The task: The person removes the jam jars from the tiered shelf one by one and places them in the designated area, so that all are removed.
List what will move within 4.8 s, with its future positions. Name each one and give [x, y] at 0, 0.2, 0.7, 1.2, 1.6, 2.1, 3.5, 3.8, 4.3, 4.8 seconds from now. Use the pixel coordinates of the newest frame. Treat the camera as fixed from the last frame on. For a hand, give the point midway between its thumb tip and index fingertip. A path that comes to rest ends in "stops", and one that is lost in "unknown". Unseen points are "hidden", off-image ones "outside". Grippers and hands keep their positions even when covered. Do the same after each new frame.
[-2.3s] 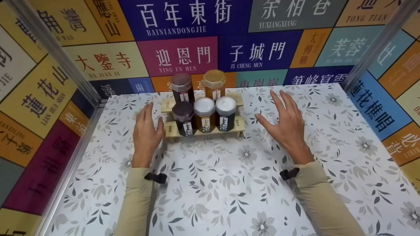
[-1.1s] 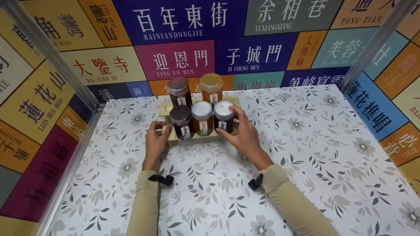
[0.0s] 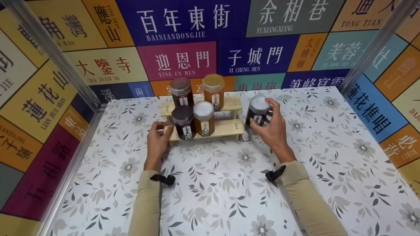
amber jam jar with white lid: [204, 119] [204, 119] [204, 119] [204, 119] [204, 119] [204, 119] [215, 122] [226, 121] [252, 108] [276, 107]
right hand: [262, 107] [260, 111] [256, 103] [258, 100] [241, 104] [210, 117] [220, 118] [233, 115] [260, 100] [282, 98]

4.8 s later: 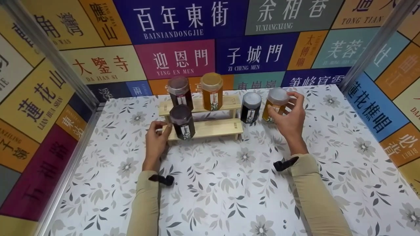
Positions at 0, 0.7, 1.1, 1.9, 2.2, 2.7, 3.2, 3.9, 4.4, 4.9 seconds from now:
dark purple jam jar: [182, 123] [182, 123] [182, 123] [182, 123] [182, 123] [183, 123] [193, 127] [232, 121] [260, 116] [284, 114]
right hand: [282, 97] [276, 99] [272, 98] [199, 120] [188, 121] [186, 120] [197, 123] [236, 118] [267, 112] [292, 107]

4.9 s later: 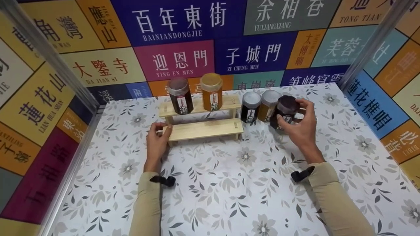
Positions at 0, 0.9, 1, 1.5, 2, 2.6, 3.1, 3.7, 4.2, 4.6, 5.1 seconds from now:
dark purple jam jar: [284, 113] [289, 106] stops
orange jam jar with yellow lid: [212, 92] [212, 92] [212, 92] [212, 92] [212, 92] [212, 92] [211, 92] [218, 97] [240, 104] [261, 110] [263, 120]
right hand: [292, 106] [295, 97] [294, 96] [294, 97] [293, 90] [239, 94] [217, 89] [223, 92] [244, 98] [265, 105] [267, 114]

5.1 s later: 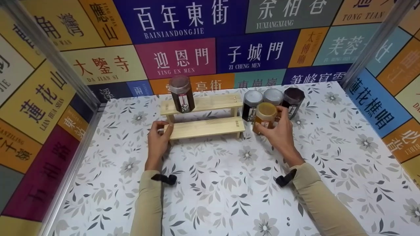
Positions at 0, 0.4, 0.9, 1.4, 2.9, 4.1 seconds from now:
dark red jam jar: [182, 94] [182, 94] [182, 94] [182, 94] [182, 94] [230, 106]
right hand: [269, 113] [270, 112] [272, 107] [251, 100] [188, 93] [235, 103]

